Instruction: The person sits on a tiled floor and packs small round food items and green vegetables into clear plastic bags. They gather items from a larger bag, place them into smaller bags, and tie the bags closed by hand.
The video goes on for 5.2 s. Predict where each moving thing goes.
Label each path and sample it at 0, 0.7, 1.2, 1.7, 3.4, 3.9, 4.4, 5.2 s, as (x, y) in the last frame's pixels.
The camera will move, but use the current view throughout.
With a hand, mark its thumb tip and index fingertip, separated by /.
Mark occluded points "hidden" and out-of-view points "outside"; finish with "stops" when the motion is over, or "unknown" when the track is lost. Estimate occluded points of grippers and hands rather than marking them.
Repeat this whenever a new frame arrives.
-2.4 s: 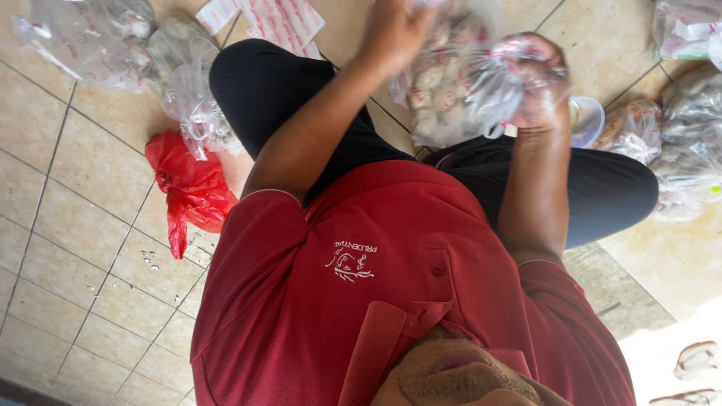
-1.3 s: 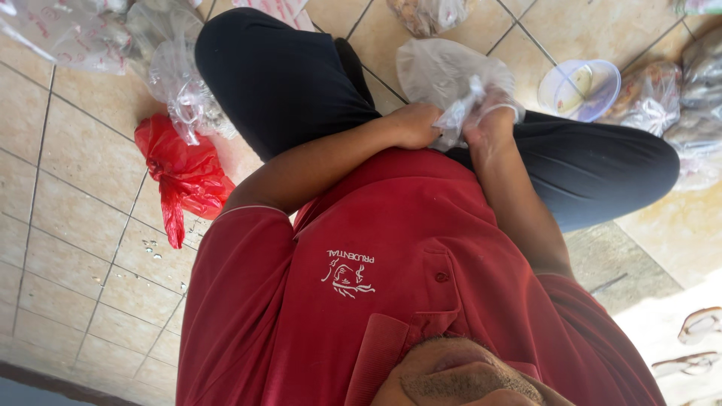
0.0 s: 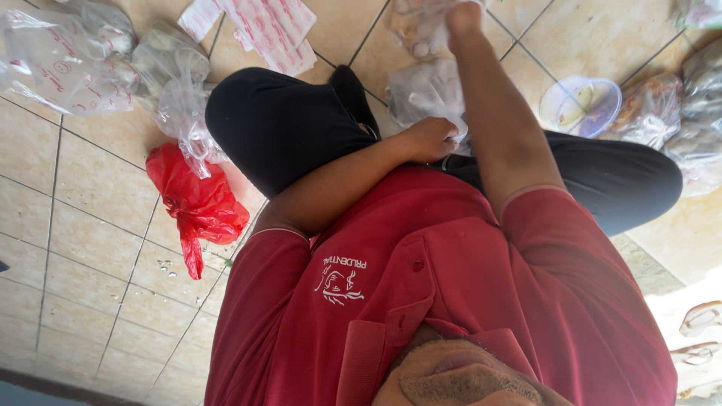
clear printed carrier bag of round food items: (426, 96) (460, 106) (439, 111) (459, 102) (487, 35) (480, 44) (461, 64) (447, 65)
small clear bag of brown food: (422, 27) (553, 130) (472, 116) (464, 106) hidden hidden hidden hidden
small clear food packet: hidden hidden hidden hidden hidden hidden (535, 66) (467, 53)
left hand: (455, 145)/(448, 144) (430, 78)/(437, 66) (419, 95)/(427, 85) (413, 81)/(416, 68) (460, 60)/(453, 57) (450, 51)/(445, 34) (423, 38)/(435, 30) (431, 89)/(431, 62)
right hand: outside (621, 112)/(617, 99) (509, 102)/(494, 90) (427, 133)/(430, 126) unknown

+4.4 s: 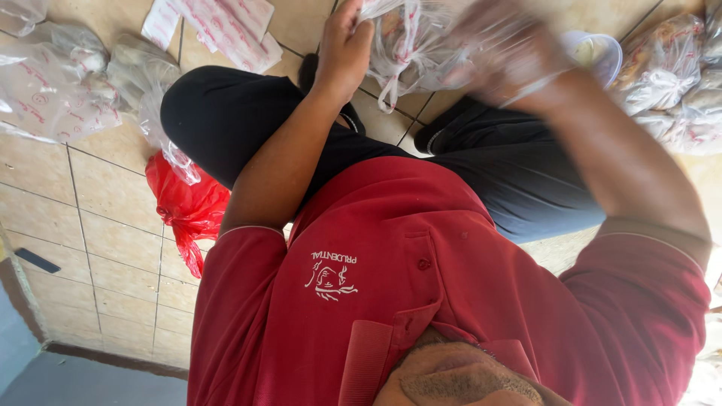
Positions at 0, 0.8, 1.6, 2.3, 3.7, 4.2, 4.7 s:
clear printed carrier bag of round food items: (415, 43) (412, 39) (407, 18) (407, 22) stops
small clear food packet: (479, 43) (430, 24) hidden hidden hidden hidden hidden
left hand: (367, 22)/(380, 11) (396, 68)/(392, 40) (420, 66)/(412, 69) outside/(420, 10) (344, 86)/(339, 34) (357, 87)/(362, 38) (364, 83)/(366, 46)
right hand: (468, 64)/(464, 30) (437, 44)/(439, 33) (439, 28)/(435, 31) (415, 39)/(412, 52) outside unknown

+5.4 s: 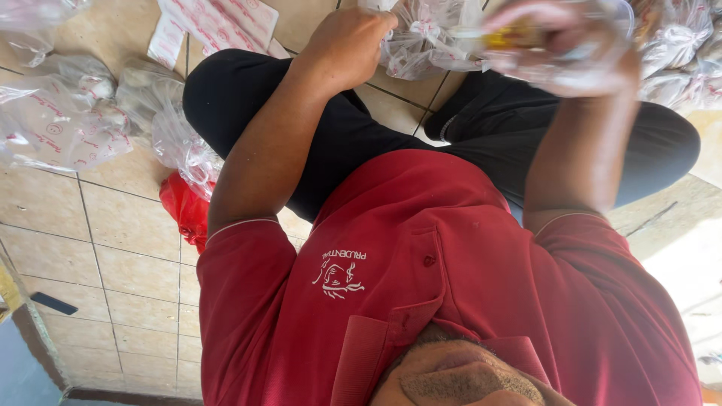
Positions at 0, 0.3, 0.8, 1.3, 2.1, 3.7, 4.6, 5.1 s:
clear printed carrier bag of round food items: (429, 36) (414, 41) (450, 24) (428, 7) outside outside outside outside
small packet with yellow contents: (521, 37) (400, 20) hidden hidden hidden hidden hidden hidden
left hand: (371, 42)/(383, 34) (363, 40)/(377, 28) (407, 43)/(414, 30) (472, 19)/(474, 25) (437, 26)/outside outside unknown
right hand: (507, 61)/(501, 35) (451, 21)/(467, 12) (532, 1)/outside outside (441, 32)/(441, 33) (443, 16)/(443, 9) (475, 25)/(488, 22) (461, 27)/outside

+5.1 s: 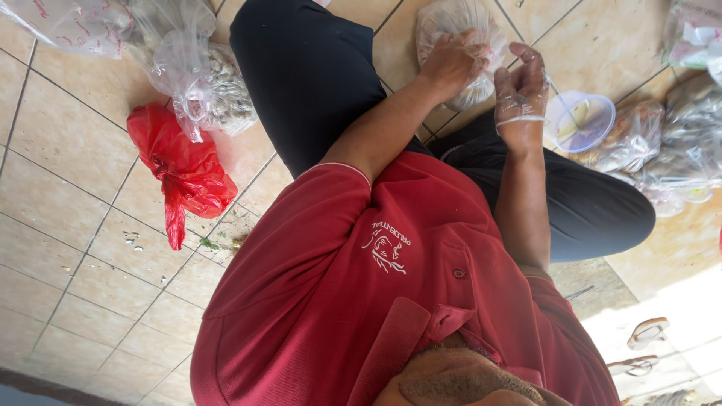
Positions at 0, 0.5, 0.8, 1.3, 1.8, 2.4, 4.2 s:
clear printed carrier bag of round food items: (457, 43) (458, 58) (454, 66) (454, 69) (456, 59) (457, 44) (464, 42)
left hand: (485, 70)/(488, 62) (494, 53)/(497, 69) (477, 52)/(478, 63) (457, 84)/(459, 86) (472, 71)/(477, 67) (470, 53)/(475, 51) unknown
right hand: (500, 72)/(513, 49) (481, 91)/(499, 72) (461, 89)/(463, 90) (466, 72)/(466, 71) (463, 72)/(462, 64) (465, 62)/(465, 62) (492, 47)/(501, 43)

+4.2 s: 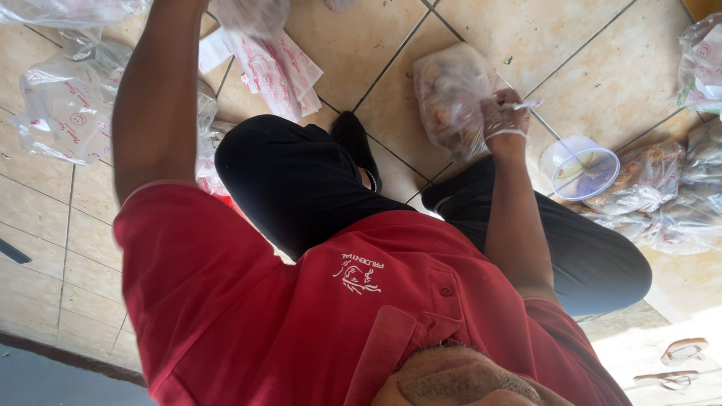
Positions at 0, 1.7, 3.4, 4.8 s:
clear printed carrier bag of round food items: (455, 99) (449, 44) hidden (468, 17)
clear carrier bag of green vegetables: hidden (409, 22) (433, 148) (428, 133)
right hand: (483, 104)/(493, 100) (496, 18)/(547, 0) (474, 140)/(471, 145) (552, 155)/(567, 133)

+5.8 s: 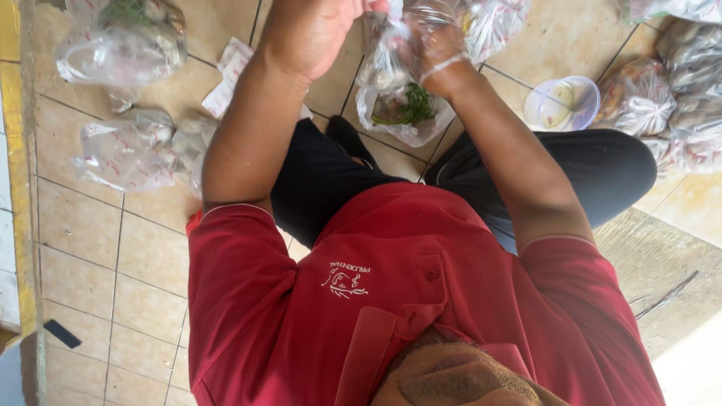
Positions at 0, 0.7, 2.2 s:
small clear bag of pale food: (391, 54) (388, 27) (430, 116)
left hand: (356, 5)/(363, 13) (371, 62)/(368, 33) (324, 90)/(316, 108)
right hand: (398, 46)/(400, 15) (395, 33)/(394, 33) (417, 117)/(416, 102)

